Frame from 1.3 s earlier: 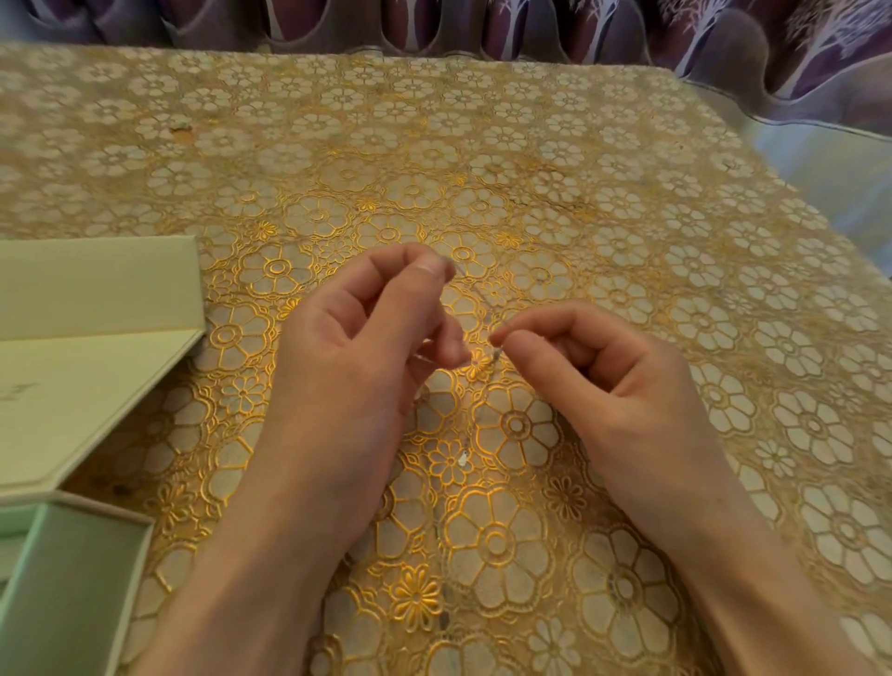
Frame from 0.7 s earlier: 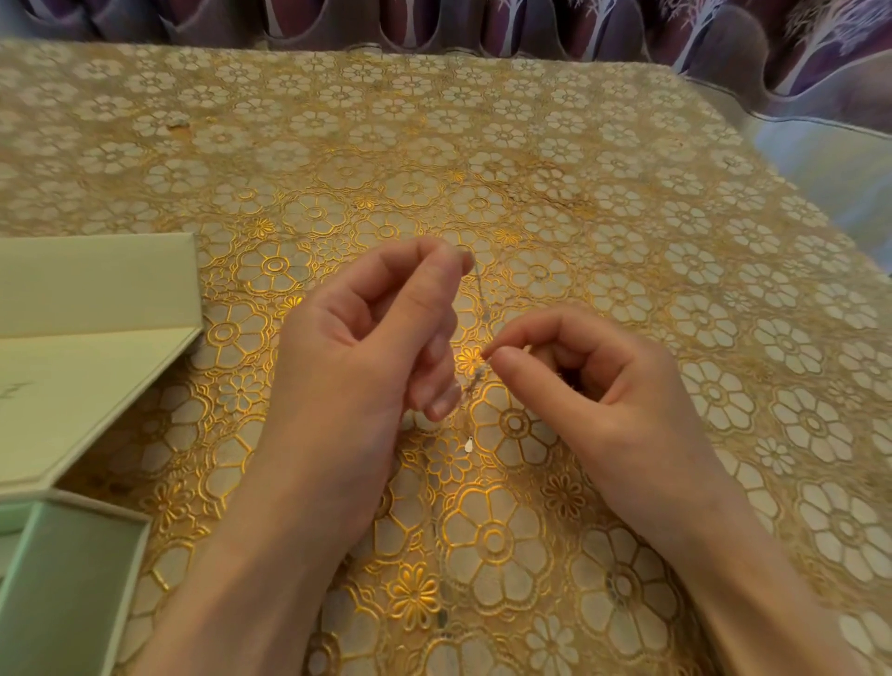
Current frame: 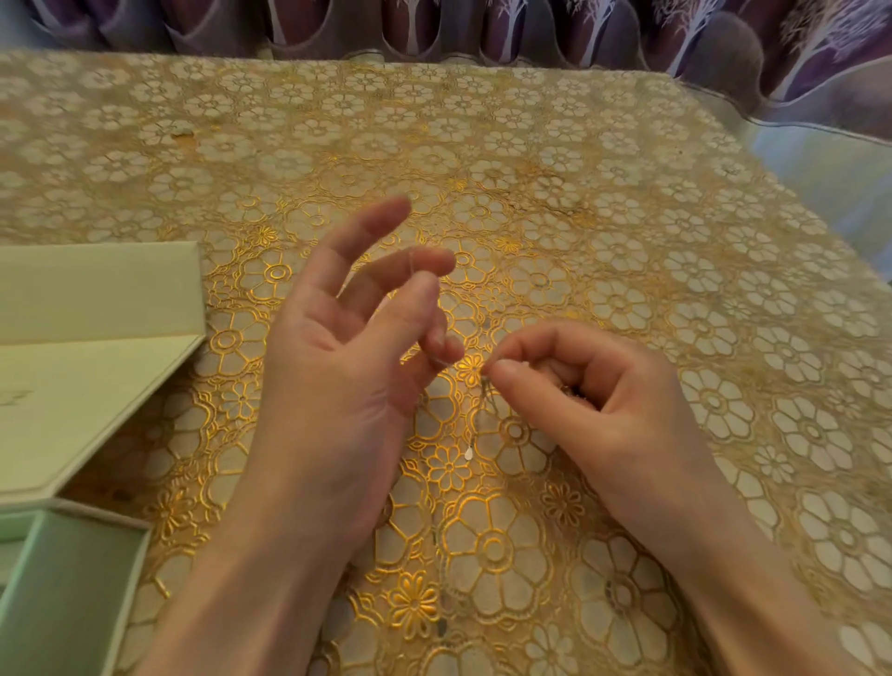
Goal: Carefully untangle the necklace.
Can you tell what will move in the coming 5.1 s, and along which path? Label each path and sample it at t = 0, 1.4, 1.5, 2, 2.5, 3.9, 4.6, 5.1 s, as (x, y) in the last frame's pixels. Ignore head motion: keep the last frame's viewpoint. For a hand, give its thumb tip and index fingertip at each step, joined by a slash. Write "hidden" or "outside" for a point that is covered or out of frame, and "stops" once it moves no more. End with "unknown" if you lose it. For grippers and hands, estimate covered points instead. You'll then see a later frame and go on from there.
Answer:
thin silver necklace: (484, 374) (509, 347) (512, 342) (536, 327) (549, 323) (607, 321) (616, 307) (586, 335)
left hand: (446, 285)/(424, 198) (511, 344)/(510, 353) (517, 340)/(516, 348) (505, 331)/(504, 340) (506, 311)/(503, 328) (510, 327)/(547, 326) (435, 324)/(448, 269) (512, 321)/(556, 282)
right hand: (487, 374)/(489, 395) (515, 337)/(517, 362) (522, 332)/(517, 356) (554, 324)/(534, 329) (562, 320)/(551, 323) (624, 292)/(610, 290) (627, 283)/(621, 288) (602, 311)/(587, 318)

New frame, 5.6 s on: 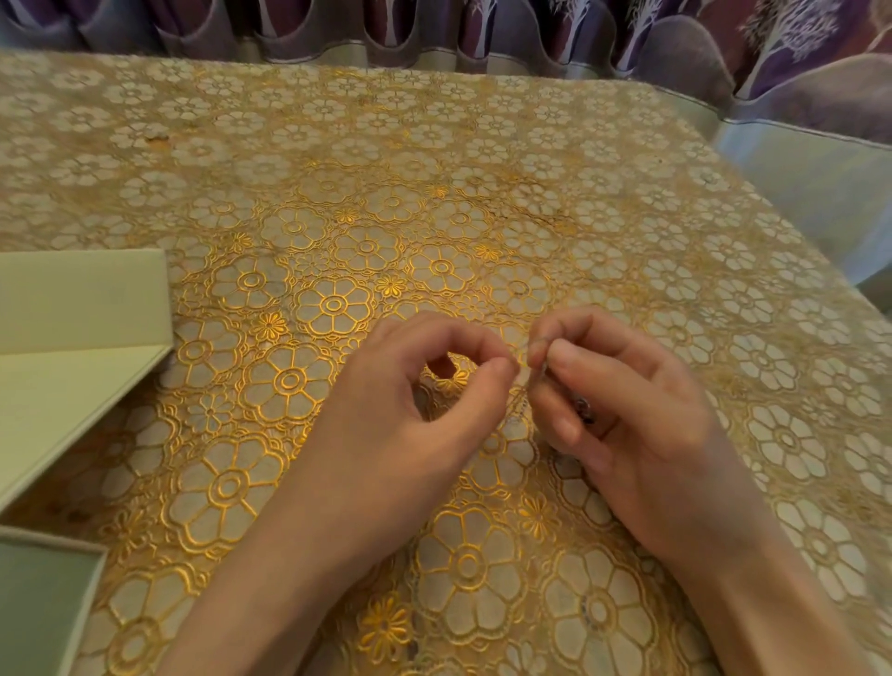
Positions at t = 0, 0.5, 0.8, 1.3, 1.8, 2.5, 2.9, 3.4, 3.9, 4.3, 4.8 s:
thin silver necklace: (546, 374) (546, 371) (533, 353) (502, 365) (503, 342) (503, 359) (491, 353) (491, 353) (496, 352) (488, 358) (490, 358)
left hand: (532, 374)/(528, 381) (470, 314)/(486, 310) (425, 289)/(439, 253) (470, 301)/(462, 264) (504, 354)/(501, 332) (528, 367)/(514, 365) (498, 352)/(498, 364) (497, 346)/(497, 362) (485, 339)/(485, 362) (468, 338)/(475, 351) (500, 337)/(484, 347)
right hand: (562, 351)/(538, 355) (562, 356)/(536, 363) (546, 345)/(520, 344) (511, 357)/(498, 370) (529, 327)/(503, 333) (509, 344)/(503, 362) (493, 354)/(486, 362) (489, 353)/(487, 370) (503, 353)/(497, 362) (494, 354)/(483, 363) (492, 352)/(487, 358)

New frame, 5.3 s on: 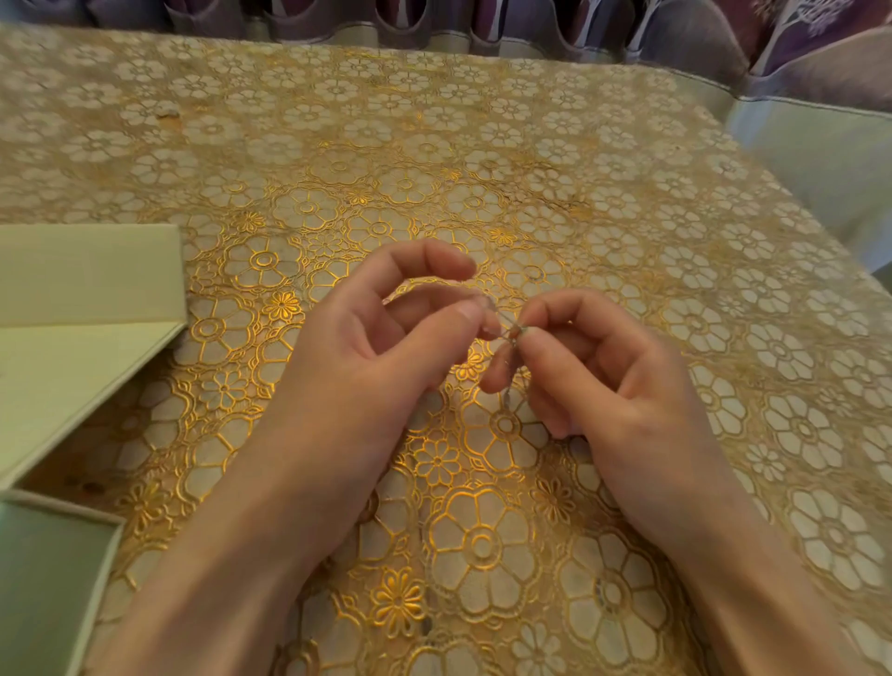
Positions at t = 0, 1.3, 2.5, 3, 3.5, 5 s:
thin silver necklace: (513, 336) (489, 353) (519, 332) (514, 334) (521, 330) (500, 345)
left hand: (501, 326)/(494, 272) (476, 297)/(462, 274) (532, 344)/(533, 359) (527, 347)/(527, 367) (543, 341)/(535, 360) (509, 346)/(515, 352)
right hand: (519, 336)/(514, 342) (483, 362)/(478, 368) (522, 328)/(524, 337) (519, 332)/(520, 345) (527, 327)/(524, 337) (500, 341)/(502, 354)

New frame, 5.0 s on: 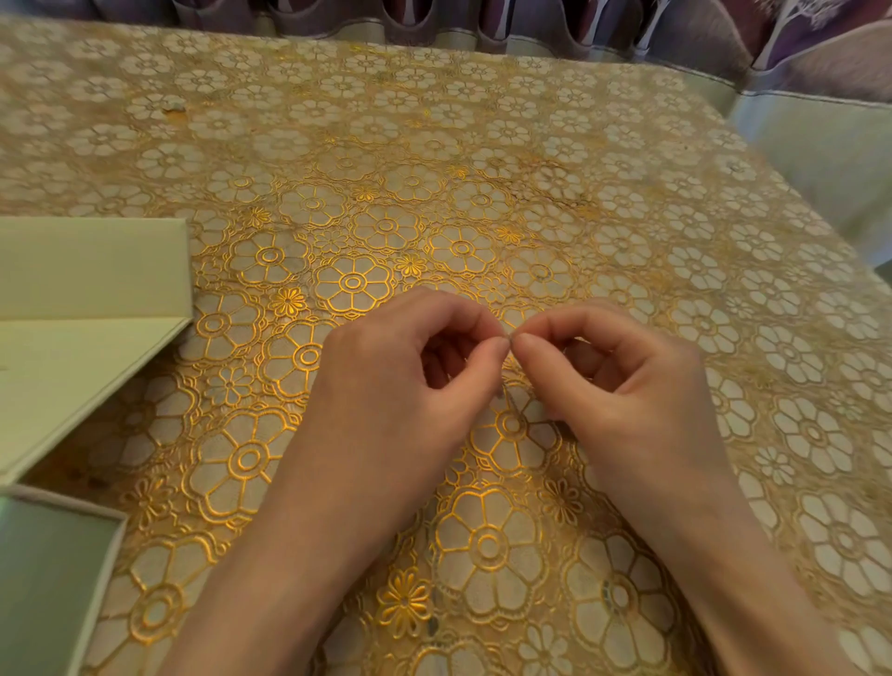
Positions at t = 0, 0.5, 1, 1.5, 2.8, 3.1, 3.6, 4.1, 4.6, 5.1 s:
thin silver necklace: (509, 344) (510, 349) (507, 350) (512, 353) (517, 338) (525, 341) (568, 332) (590, 333) (556, 319) (516, 330)
left hand: (517, 345)/(524, 351) (521, 347)/(524, 361) (515, 352)/(513, 367) (516, 353)/(511, 366) (396, 271)/(397, 275) (391, 274)/(399, 281) (387, 286)/(385, 298) (431, 300)/(414, 284) (423, 263)/(440, 189) (419, 257)/(435, 183)
right hand: (509, 340)/(511, 353) (508, 346)/(510, 359) (498, 347)/(505, 364) (511, 350)/(511, 365) (524, 332)/(521, 349) (529, 333)/(528, 348) (558, 331)/(559, 344) (604, 343)/(583, 346) (560, 311)/(529, 294) (498, 334)/(503, 336)

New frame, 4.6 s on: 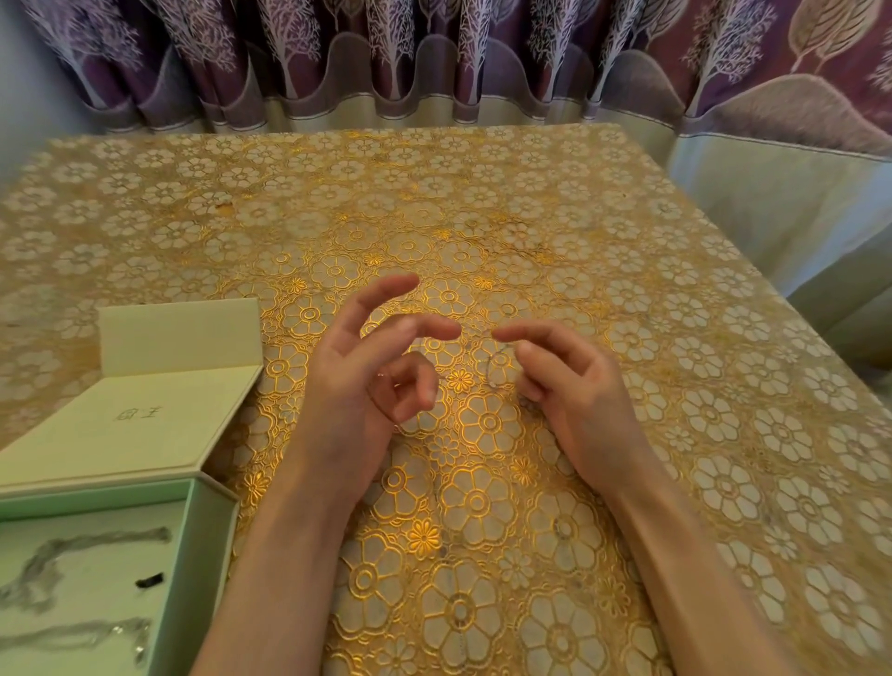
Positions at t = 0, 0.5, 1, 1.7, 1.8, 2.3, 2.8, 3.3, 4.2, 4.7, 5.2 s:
thin silver necklace: (505, 351) (480, 360) (497, 361) (513, 357) (513, 358) (509, 351) (497, 352) (496, 352) (489, 360) (488, 363) (495, 360)
left hand: (419, 326)/(426, 279) (417, 322)/(423, 278) (423, 317)/(435, 303) (519, 384)/(510, 360) (516, 383)/(507, 367) (476, 373)/(473, 391) (420, 356)/(425, 379) (414, 356)/(421, 373) (409, 326)/(416, 340) (435, 313)/(428, 327) (486, 362)/(478, 362)
right hand: (510, 344)/(489, 335) (472, 361)/(475, 363) (493, 363)/(501, 370) (517, 354)/(504, 364) (517, 355)/(503, 362) (517, 344)/(509, 356) (501, 352)/(489, 353) (482, 366)/(492, 356) (490, 367)/(495, 366) (493, 367)/(478, 368) (496, 360)/(498, 368)

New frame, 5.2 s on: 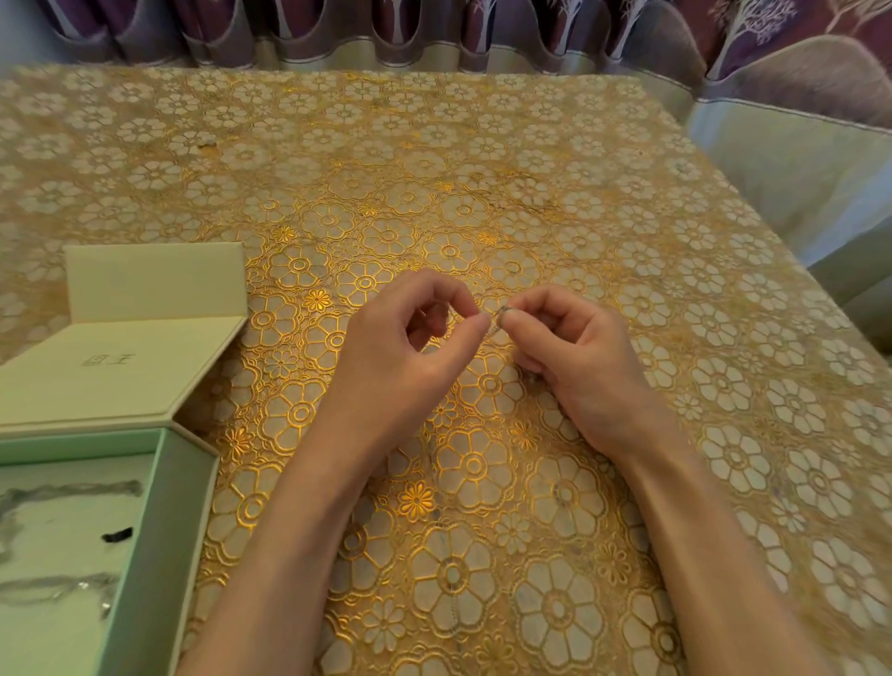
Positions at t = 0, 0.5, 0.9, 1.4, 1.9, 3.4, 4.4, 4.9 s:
thin silver necklace: (500, 314) (485, 322) (486, 326) (499, 324) (499, 318) (507, 320) (489, 319) (491, 321)
left hand: (491, 316)/(481, 315) (476, 324)/(482, 323) (486, 323)/(488, 327) (491, 327)/(493, 338) (494, 331)/(495, 334) (496, 314)/(495, 303) (483, 309)/(477, 320) (474, 305)/(472, 316)
right hand: (501, 315)/(503, 323) (478, 326)/(497, 338) (483, 331)/(489, 336) (494, 328)/(504, 328) (502, 314)/(501, 322) (515, 323)/(507, 324) (488, 328)/(491, 329) (492, 323)/(493, 326)

